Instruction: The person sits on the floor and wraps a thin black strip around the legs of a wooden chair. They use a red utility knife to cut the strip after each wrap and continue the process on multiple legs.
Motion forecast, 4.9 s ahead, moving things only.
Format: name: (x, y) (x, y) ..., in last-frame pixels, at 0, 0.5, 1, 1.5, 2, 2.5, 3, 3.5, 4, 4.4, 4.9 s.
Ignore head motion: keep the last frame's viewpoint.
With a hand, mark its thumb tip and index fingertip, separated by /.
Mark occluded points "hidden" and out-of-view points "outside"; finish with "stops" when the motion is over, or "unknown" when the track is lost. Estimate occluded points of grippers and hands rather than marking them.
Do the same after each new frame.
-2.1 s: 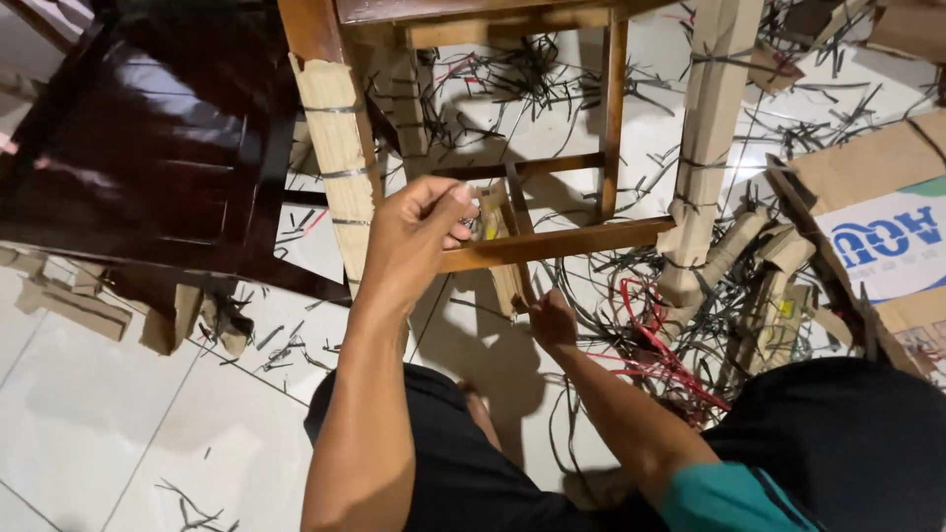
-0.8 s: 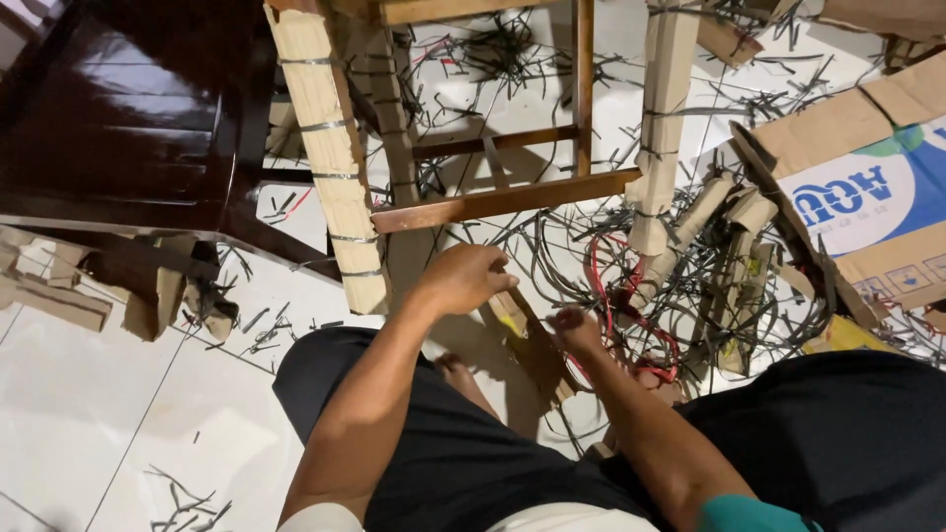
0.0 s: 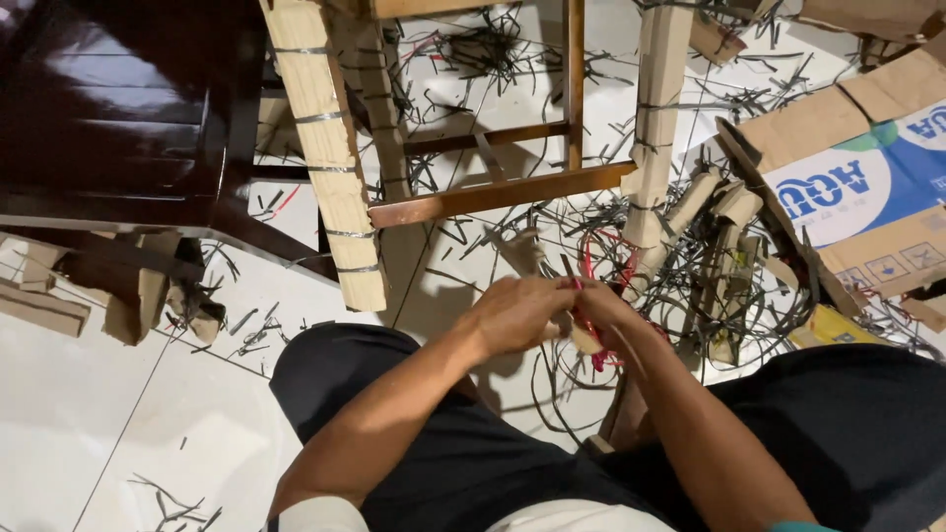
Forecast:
folded brown cardboard piece: (550, 293) (494, 205) (499, 158) (551, 134) (514, 173) (520, 180) (511, 177) (486, 187) (495, 188) stops
pink-red utility knife: (576, 284) (641, 295) (610, 290) (544, 328) (608, 283) (662, 221) (627, 185) (638, 185) (643, 184) (651, 186) (706, 254)
left hand: (568, 344)/(574, 311) (406, 162)/(414, 176) (474, 190)/(437, 170) (524, 244)/(509, 170) (433, 195)/(454, 162) (443, 181)/(467, 163) (494, 188)/(502, 155) (561, 203)/(550, 177) (582, 203)/(577, 183) (596, 191)/(595, 168) (589, 200)/(584, 182)
right hand: (567, 302)/(551, 289) (607, 251)/(596, 270) (589, 252)/(587, 273) (527, 294)/(520, 299) (595, 252)/(588, 247) (634, 211)/(639, 190) (602, 192)/(614, 164) (602, 185)/(612, 158) (590, 191)/(608, 157) (595, 188)/(613, 150) (704, 214)/(682, 228)

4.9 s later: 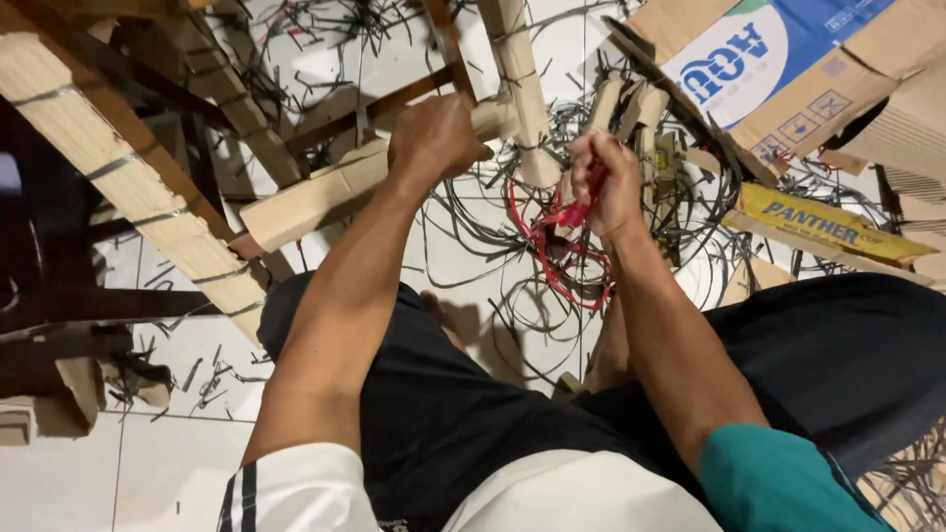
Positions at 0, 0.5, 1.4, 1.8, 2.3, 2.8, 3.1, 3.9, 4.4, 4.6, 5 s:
pink-red utility knife: (591, 185) (518, 300) (539, 310) stops
thin black tying strip: hidden hidden (464, 220) (492, 114) (488, 81) (492, 114) (490, 130) (476, 143) (485, 152) (486, 156) (500, 127)
left hand: (476, 154)/(465, 136) (463, 151)/(462, 149) (459, 144)/(467, 146) (462, 152)/(469, 138) (493, 140)/(486, 104) (474, 107)/(467, 129) (474, 108)/(474, 126) (463, 102)/(477, 108) (499, 127)/(481, 135) (504, 126)/(482, 127) (498, 116)/(486, 130)
right hand: (590, 136)/(573, 158) (509, 311)/(521, 306) (470, 226)/(470, 215) (536, 119)/(507, 111) (534, 79)/(511, 71) (513, 80)/(517, 84) (497, 160)/(503, 146) (470, 194)/(465, 210) (488, 194)/(488, 189) (479, 191)/(490, 169) (508, 132)/(496, 161)

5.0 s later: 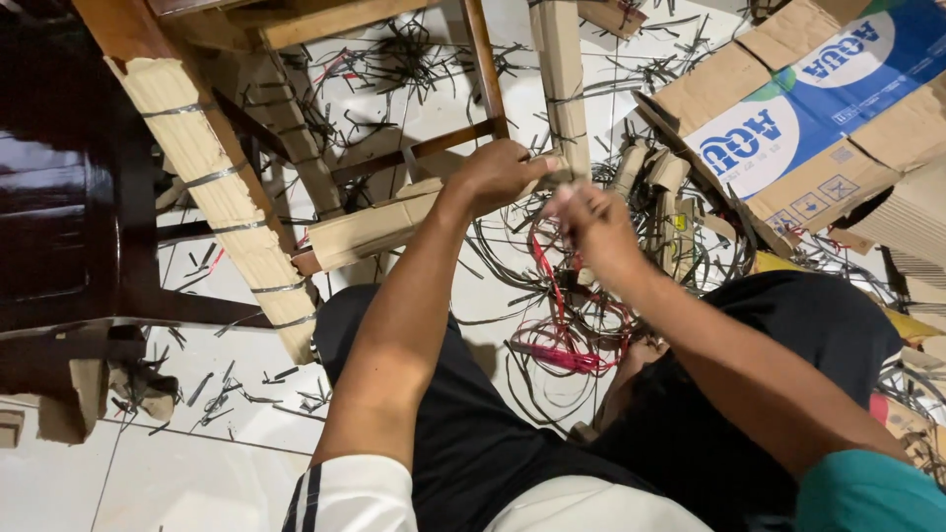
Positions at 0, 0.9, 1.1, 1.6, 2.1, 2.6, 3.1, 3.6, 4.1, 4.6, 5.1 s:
thin black tying strip: (550, 180) (579, 138) (582, 142) (570, 169) (571, 176) (546, 155) (541, 153) (541, 153) (543, 155) (538, 161) (537, 177)
left hand: (549, 171)/(532, 182) (560, 158)/(557, 160) (556, 144)/(556, 147) (558, 136)/(552, 155) (554, 139)/(543, 154) (550, 133)/(546, 151) (542, 131)/(536, 114) (537, 157)/(535, 118) (530, 168)/(544, 160) (528, 143)/(521, 148) (528, 139)/(522, 146)
right hand: (562, 186)/(546, 210) (597, 125)/(597, 156) (607, 128)/(597, 154) (613, 178)/(604, 206) (604, 204)/(606, 208) (539, 174)/(562, 140) (541, 169)/(545, 168) (553, 157)/(546, 170) (556, 160)/(550, 169) (551, 187)/(552, 186) (564, 244)/(560, 230)

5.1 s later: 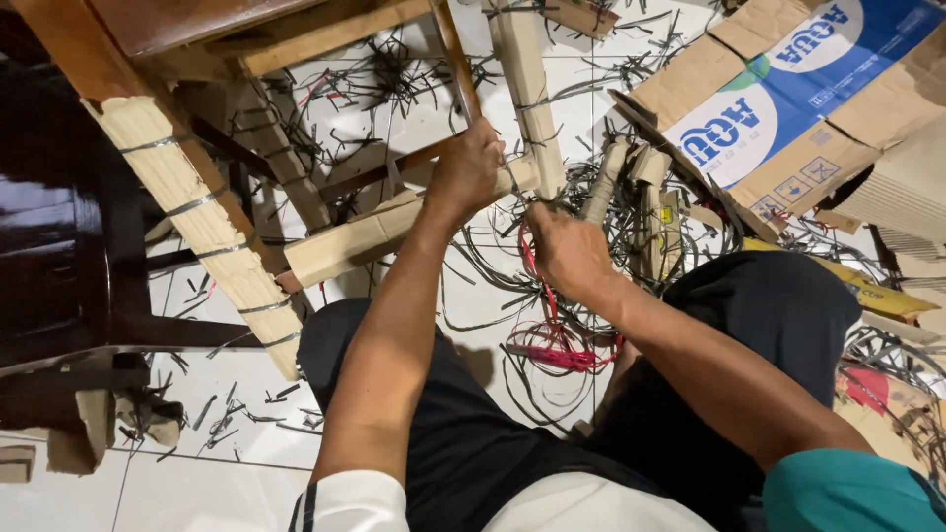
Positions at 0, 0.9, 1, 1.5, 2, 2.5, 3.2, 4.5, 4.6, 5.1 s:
thin black tying strip: (513, 180) (522, 189) (520, 191) (534, 162) (523, 166) (519, 163) (519, 149) (508, 162) (507, 173) (516, 173)
left hand: (499, 144)/(494, 151) (516, 142)/(513, 153) (524, 146)/(519, 162) (525, 183)/(523, 178) (522, 166)/(511, 176) (522, 159)/(519, 165) (507, 172)/(511, 149) (485, 164)/(489, 159) (489, 159)/(490, 158) (505, 157)/(502, 163)
right hand: (545, 244)/(540, 230) (527, 214)/(527, 232) (523, 223)/(524, 242) (554, 151)/(552, 165) (532, 185)/(519, 167) (527, 178)/(526, 180) (523, 176)/(520, 183) (558, 218)/(527, 195) (554, 213)/(523, 196) (534, 204)/(521, 207)

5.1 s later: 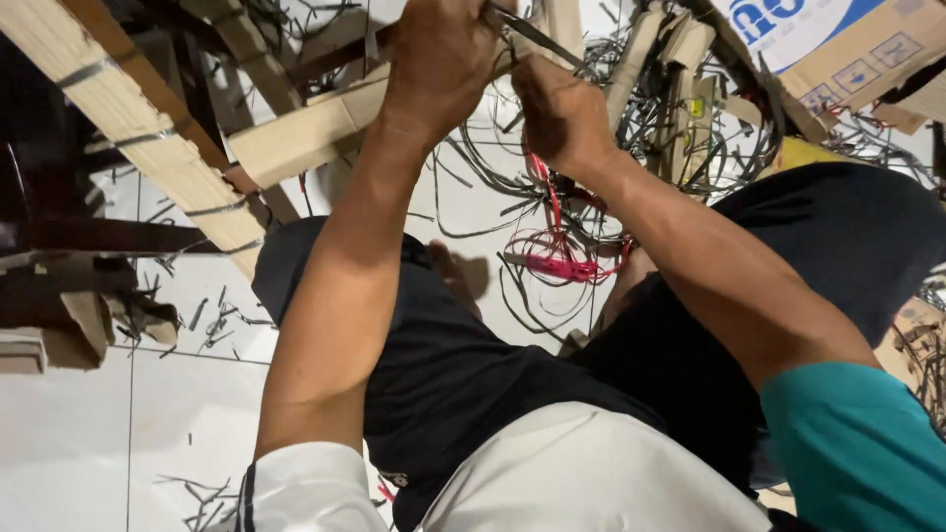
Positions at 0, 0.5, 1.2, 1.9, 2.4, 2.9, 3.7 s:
pink-red utility knife: (551, 266) (550, 264) (537, 254) (644, 140) (645, 79) (627, 96) (598, 82)
left hand: (503, 4)/(498, 15) (474, 100)/(530, 73) (549, 41)/(498, 4) (518, 29)/(521, 31) (505, 48)/(506, 62) (488, 42)/(491, 45) (480, 68)/(486, 84)
right hand: (539, 81)/(522, 85) (518, 230)/(533, 242) (541, 252)/(548, 247) (656, 166)/(655, 145) (638, 120)/(643, 104) (608, 112)/(610, 103) (585, 80)/(574, 116)

